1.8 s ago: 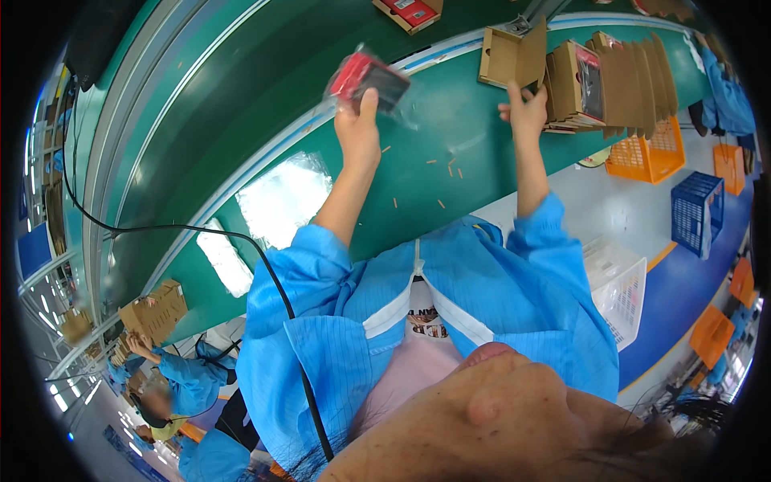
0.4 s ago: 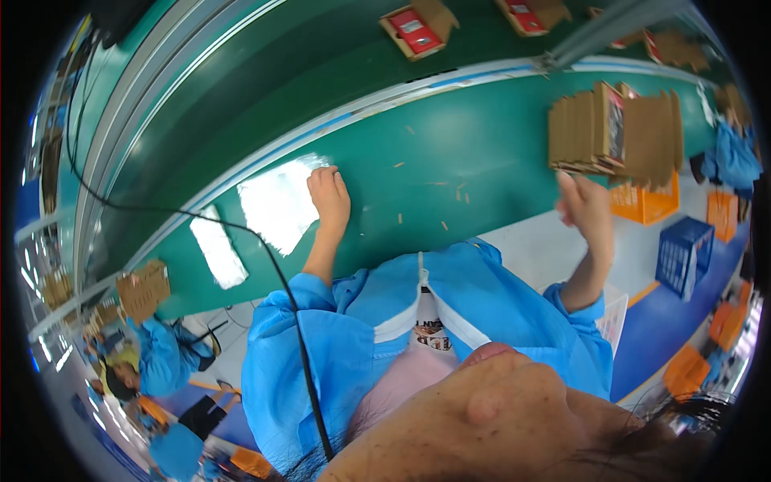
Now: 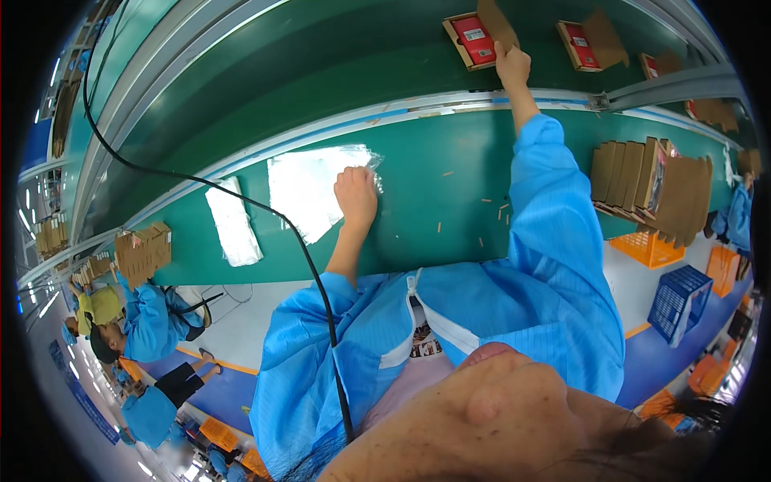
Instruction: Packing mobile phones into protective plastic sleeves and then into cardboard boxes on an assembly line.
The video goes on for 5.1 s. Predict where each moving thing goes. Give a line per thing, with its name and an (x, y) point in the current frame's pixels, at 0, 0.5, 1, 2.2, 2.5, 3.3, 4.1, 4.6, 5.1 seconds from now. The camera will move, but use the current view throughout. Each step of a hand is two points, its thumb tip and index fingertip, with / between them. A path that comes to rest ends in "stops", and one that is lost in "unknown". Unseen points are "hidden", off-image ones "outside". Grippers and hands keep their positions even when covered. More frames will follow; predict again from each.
red mobile phone: (475, 40) (449, 185) (471, 185) (423, 189) (414, 189) (427, 176) (463, 144) (498, 141) (660, 158)
brown cardboard box: (481, 36) (474, 161) (560, 150) (560, 150) (560, 150) (560, 150) (558, 146) (510, 144) (671, 170)
clear plastic sleeve: hidden (353, 168) (395, 170) (374, 163) (372, 160) (424, 173) (462, 143) (498, 141) (661, 161)
left hand: (375, 178)/(366, 172) (369, 176)/(367, 174) (412, 188)/(402, 181) (389, 178)/(391, 175) (387, 187)/(390, 177) (416, 174)/(431, 178) (465, 151)/(459, 144) (503, 166)/(517, 146) (417, 152)/(418, 138)
right hand: (494, 46)/(504, 42) (523, 179)/(501, 161) (497, 204)/(506, 194) (441, 213)/(446, 205) (429, 211)/(439, 208) (453, 206)/(447, 193) (563, 167)/(572, 169) (526, 174)/(528, 167) (685, 206)/(676, 211)

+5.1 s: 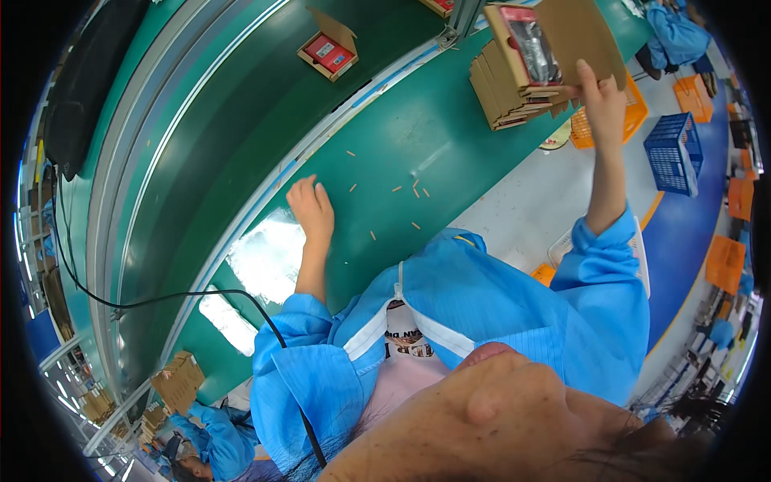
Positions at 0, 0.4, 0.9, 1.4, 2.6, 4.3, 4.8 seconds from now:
red mobile phone: (326, 53) (326, 53) (326, 53) (326, 53) (348, 220) (401, 159) (440, 115)
brown cardboard box: (330, 47) (330, 47) (325, 87) (411, 103) (444, 111) stops
clear plastic sleeve: hidden hidden (287, 222) (294, 226) (310, 213) (397, 160) (440, 116)
left hand: (321, 186)/(316, 175) (307, 221)/(303, 220) (310, 220)/(306, 225) (307, 229)/(302, 232) (316, 223)/(317, 223) (392, 157)/(400, 155) (444, 122)/(423, 95)
right hand: (578, 67)/(577, 80) (416, 100)/(431, 100) (359, 78)/(337, 67) (447, 108)/(439, 98) (365, 226)/(367, 217) (457, 169)/(473, 154) (470, 124)/(469, 126)

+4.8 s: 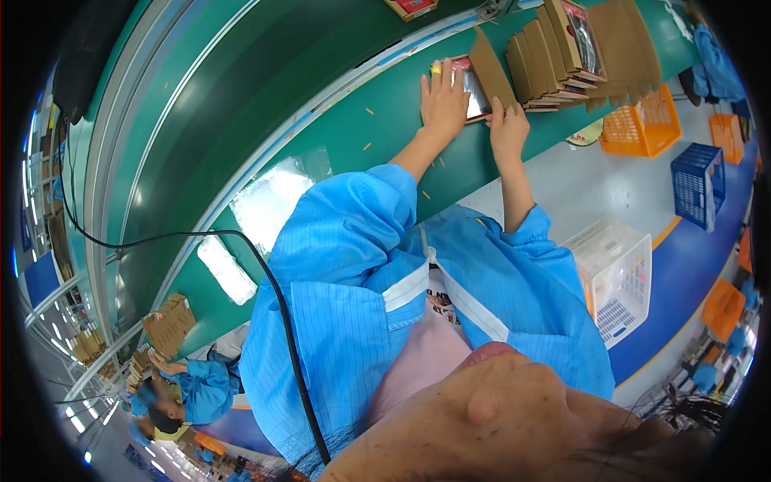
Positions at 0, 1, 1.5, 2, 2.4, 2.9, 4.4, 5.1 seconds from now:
red mobile phone: (467, 88) (491, 80) (491, 80) (491, 80) (491, 80) (491, 80) (491, 80) hidden
brown cardboard box: (478, 82) (517, 78) stops
clear plastic sleeve: (467, 88) (490, 82) (490, 82) (490, 82) (490, 82) (490, 82) (490, 82) hidden
red mobile phone: (413, 4) (413, 4) (413, 4) (364, 170) (330, 181) (330, 179) (389, 122) (456, 77)
brown cardboard box: (412, 7) (336, 72) (414, 69) (420, 74) (420, 74) (420, 74) (420, 74) (466, 73)
clear plastic sleeve: hidden (318, 173) (324, 159) (333, 165) (323, 164) (323, 168) (390, 123) (456, 78)
left hand: (471, 95)/(453, 64) (320, 183)/(317, 183) (328, 176)/(326, 176) (335, 178)/(332, 178) (323, 177)/(326, 177) (331, 177)/(331, 174) (375, 115)/(391, 122) (425, 88)/(407, 64)
right hand: (497, 101)/(497, 104) (401, 55)/(376, 42) (455, 90)/(463, 95) (372, 158)/(374, 129) (368, 178)/(370, 166) (365, 170)/(366, 174) (437, 131)/(451, 123) (488, 95)/(493, 105)

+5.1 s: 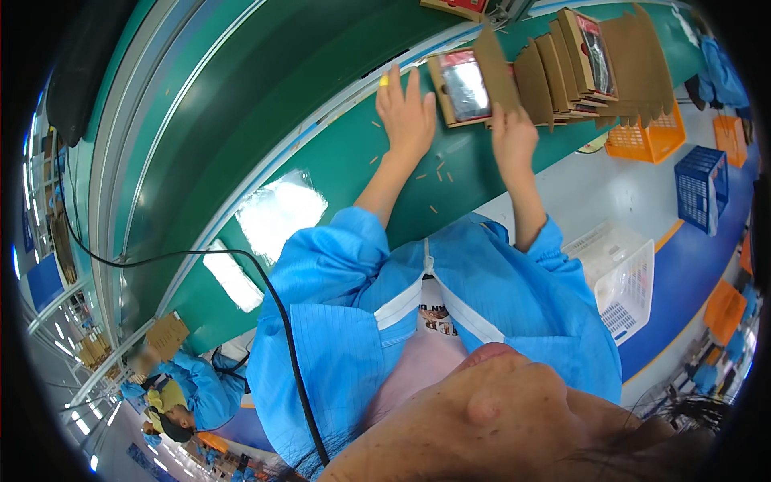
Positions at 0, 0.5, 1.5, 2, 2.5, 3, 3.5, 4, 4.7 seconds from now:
red mobile phone: (464, 86) (510, 86) stops
brown cardboard box: (475, 83) (525, 85) stops
clear plastic sleeve: (464, 87) (510, 87) stops
red mobile phone: (460, 4) (460, 4) (460, 4) (354, 174) (363, 164) (351, 198) (349, 177) (340, 166) (386, 129)
brown cardboard box: (455, 6) (455, 6) (404, 93) (434, 86) (434, 86) (434, 86) (434, 86) (434, 86) (395, 124)
clear plastic sleeve: hidden hidden hidden (312, 178) (323, 179) (307, 173) (361, 168) (352, 164) (387, 128)
left hand: (432, 99)/(414, 74) (360, 168)/(343, 151) (343, 176)/(331, 166) (327, 182)/(322, 183) (344, 188)/(343, 188) (336, 191)/(334, 183) (392, 201)/(395, 189) (339, 159)/(347, 154) (389, 139)/(365, 125)
right hand: (497, 108)/(502, 117) (456, 21)/(480, 14) (460, 93)/(452, 79) (380, 181)/(358, 147) (392, 152)/(389, 147) (374, 199)/(380, 194) (398, 165)/(391, 175) (443, 157)/(455, 135) (422, 128)/(429, 125)

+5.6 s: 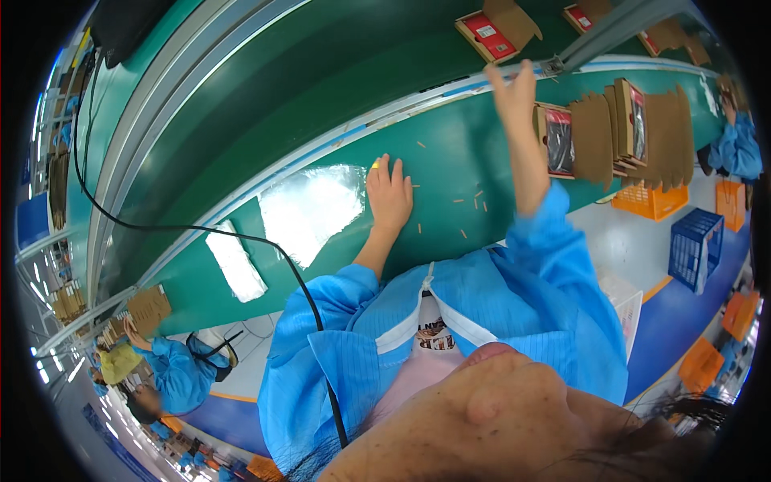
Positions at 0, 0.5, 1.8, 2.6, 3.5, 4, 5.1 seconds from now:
red mobile phone: (488, 37) hidden (418, 177) (412, 197) (420, 170) (456, 159) (568, 143)
brown cardboard box: (498, 31) (429, 102) (515, 117) (515, 117) (515, 117) (515, 117) (579, 142)
clear plastic sleeve: hidden hidden (355, 178) (392, 195) (422, 173) (454, 159) (568, 145)
left hand: (407, 181)/(397, 162) (407, 179)/(398, 163) (369, 199)/(367, 196) (396, 203)/(398, 195) (408, 162)/(420, 161) (458, 149)/(461, 148) (492, 154)/(487, 128)
right hand: (492, 70)/(524, 64) (479, 104)/(466, 88) (436, 172)/(433, 167) (428, 195)/(424, 201) (448, 208)/(446, 198) (519, 167)/(541, 154) (600, 156)/(617, 138)

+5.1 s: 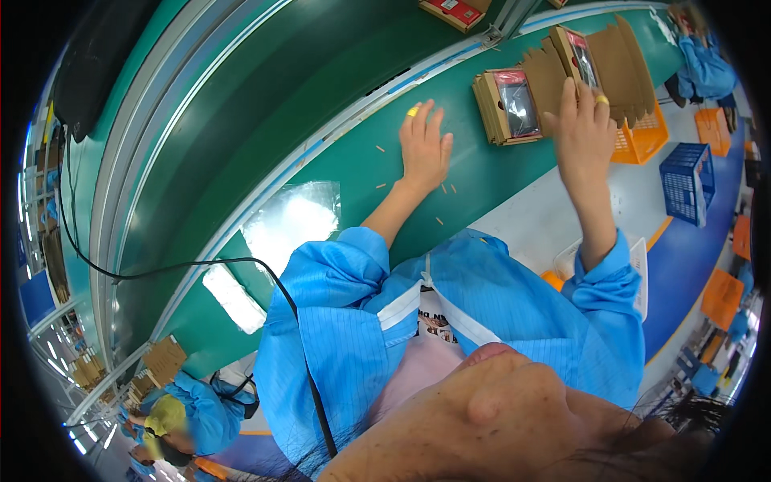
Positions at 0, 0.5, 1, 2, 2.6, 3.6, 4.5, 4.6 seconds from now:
red mobile phone: (454, 10) (454, 10) (405, 11) (377, 171) (364, 177) (374, 184) (407, 123) (434, 98)
brown cardboard box: (457, 11) (457, 11) (412, 7) (439, 105) (439, 105) (439, 105) (439, 105) (449, 100)
clear plastic sleeve: hidden hidden hidden (315, 192) (322, 193) (373, 190) (406, 124) (434, 100)
left hand: (447, 137)/(435, 113) (379, 160)/(366, 147) (381, 162)/(374, 150) (328, 195)/(321, 196) (339, 203)/(336, 201) (352, 204)/(344, 194) (403, 121)/(396, 119) (434, 110)/(412, 100)
right hand: (553, 109)/(565, 86) (438, 43)/(459, 31) (427, 17)/(433, 20) (385, 166)/(395, 142) (379, 181)/(378, 174) (377, 195)/(374, 179) (456, 154)/(481, 126) (462, 131)/(485, 116)

